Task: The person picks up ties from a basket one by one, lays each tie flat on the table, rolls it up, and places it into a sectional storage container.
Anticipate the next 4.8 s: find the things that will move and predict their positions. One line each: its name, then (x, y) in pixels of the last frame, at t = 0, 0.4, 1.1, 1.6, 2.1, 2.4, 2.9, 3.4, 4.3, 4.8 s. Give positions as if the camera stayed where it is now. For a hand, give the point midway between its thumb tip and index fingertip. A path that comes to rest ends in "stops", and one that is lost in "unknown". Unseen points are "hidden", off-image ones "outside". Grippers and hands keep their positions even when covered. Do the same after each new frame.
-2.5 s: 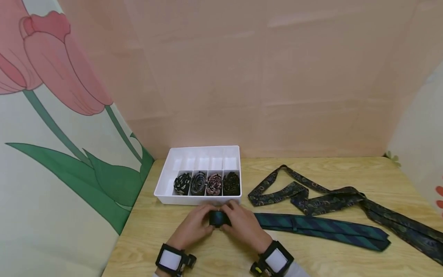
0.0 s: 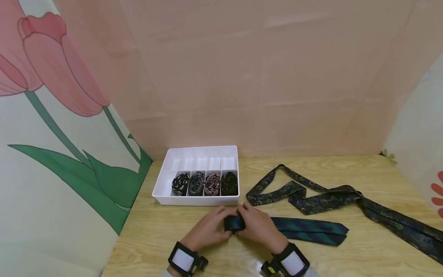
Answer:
green and navy striped tie: (291, 227) (290, 229) (288, 230) (289, 230) (239, 225) (239, 224) (239, 225) (239, 226) (241, 227) (244, 230)
left hand: (246, 223) (245, 223) (248, 223) (251, 225) (251, 227) (250, 225) (251, 226) (252, 226) (254, 227) (255, 230)
right hand: (246, 225) (248, 225) (250, 226) (252, 227) (251, 228) (252, 228) (252, 228) (250, 227) (255, 227) (258, 231)

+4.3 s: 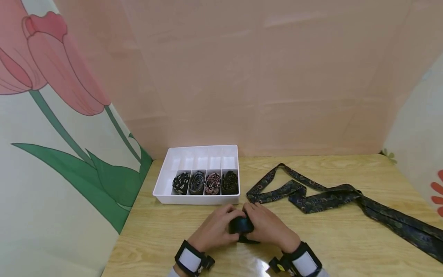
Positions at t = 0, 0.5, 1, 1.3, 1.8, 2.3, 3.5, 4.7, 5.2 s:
green and navy striped tie: (242, 225) (244, 228) (245, 227) (244, 226) (243, 227) (242, 225) (238, 217) (185, 185) (161, 177)
left hand: (254, 226) (256, 229) (257, 229) (257, 228) (257, 228) (252, 220) (250, 217) (197, 182) (174, 176)
right hand: (255, 226) (258, 230) (258, 229) (257, 227) (258, 229) (259, 228) (253, 219) (250, 191) (249, 191)

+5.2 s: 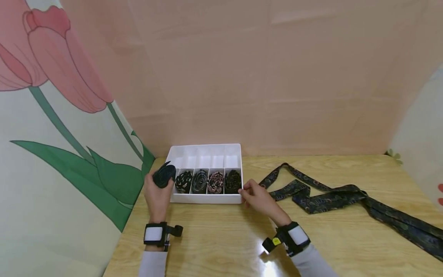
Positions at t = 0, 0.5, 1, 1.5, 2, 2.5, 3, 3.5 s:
dark floral patterned tie: (328, 202) (328, 202) (328, 202) (328, 202) (328, 202) (327, 202) (324, 201) (311, 209)
left hand: (176, 174) (179, 177) (179, 179) (184, 175) (188, 177) (234, 202) (256, 220) (224, 212)
right hand: (253, 191) (252, 191) (252, 191) (252, 191) (255, 192) (268, 204) (258, 218) (343, 195)

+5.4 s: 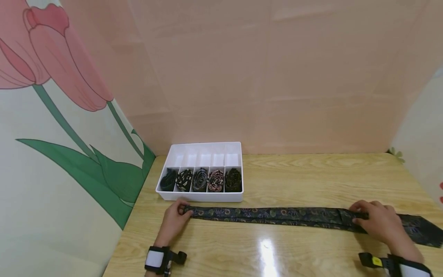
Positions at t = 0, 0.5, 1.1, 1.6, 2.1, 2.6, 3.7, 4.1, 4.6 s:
dark floral patterned tie: (308, 216) (305, 215) (298, 214) (303, 214) (306, 215) (308, 215) (311, 216) (313, 216) (315, 216)
left hand: (202, 208) (195, 205) (191, 206) (198, 204) (210, 207) (212, 206) (227, 217) stops
right hand: (365, 216) (364, 206) (317, 203) (257, 215) (257, 216) (257, 216) (245, 218) (222, 216) (227, 218)

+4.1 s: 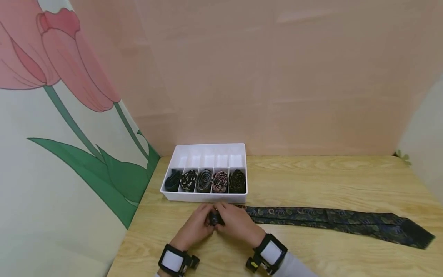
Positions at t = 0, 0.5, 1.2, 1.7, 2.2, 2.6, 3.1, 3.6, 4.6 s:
dark floral patterned tie: (318, 218) (320, 218) (320, 219) (318, 221) (316, 221) (314, 221) (314, 222) (314, 223) (310, 223)
left hand: (227, 220) (229, 219) (234, 221) (238, 221) (242, 220) (243, 222) (245, 223) (246, 223) (250, 224)
right hand: (226, 216) (231, 219) (237, 221) (241, 220) (245, 221) (245, 222) (246, 221) (249, 223) (254, 224)

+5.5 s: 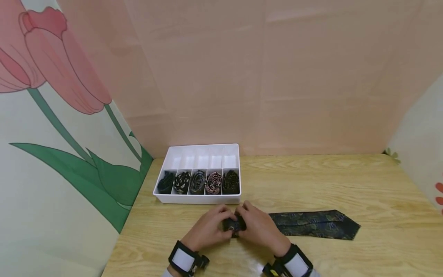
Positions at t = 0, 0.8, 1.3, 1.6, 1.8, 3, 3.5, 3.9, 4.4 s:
dark floral patterned tie: (296, 223) (290, 225) (289, 226) (288, 226) (288, 226) (238, 227) stops

